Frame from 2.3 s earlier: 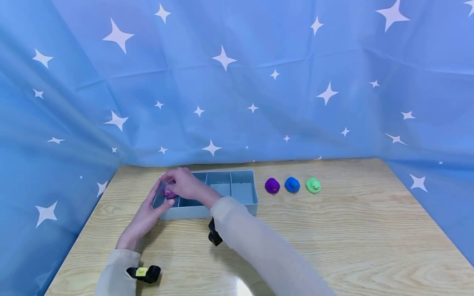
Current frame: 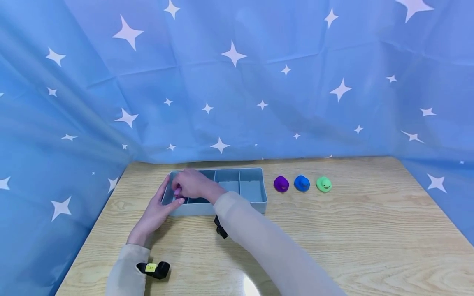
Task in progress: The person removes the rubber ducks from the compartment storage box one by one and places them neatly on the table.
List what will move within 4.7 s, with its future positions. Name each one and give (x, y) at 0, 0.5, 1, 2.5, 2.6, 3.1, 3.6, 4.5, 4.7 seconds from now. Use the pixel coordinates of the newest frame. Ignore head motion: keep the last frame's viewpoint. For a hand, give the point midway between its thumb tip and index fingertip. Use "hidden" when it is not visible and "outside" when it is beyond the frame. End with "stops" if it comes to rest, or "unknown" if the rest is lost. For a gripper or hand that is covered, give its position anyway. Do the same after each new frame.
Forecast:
pink rubber duck: (179, 193) (177, 192) (180, 187) (246, 173) (249, 172) (259, 173) (265, 176) (269, 176) (269, 176)
right hand: (179, 193) (177, 191) (182, 186) (251, 172) (254, 171) (265, 172) (270, 174) (275, 174) (276, 174)

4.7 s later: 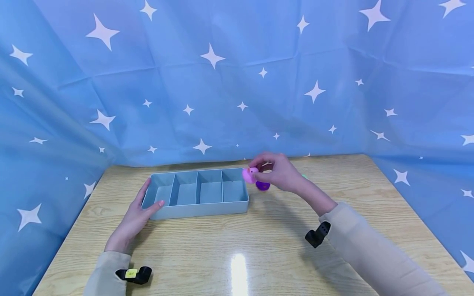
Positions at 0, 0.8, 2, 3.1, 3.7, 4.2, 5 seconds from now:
pink rubber duck: (250, 175) (252, 173) (271, 170) (296, 166) (314, 171) (319, 178) (319, 179)
right hand: (256, 173) (259, 170) (278, 169) (302, 166) (320, 171) (323, 178) (324, 175)

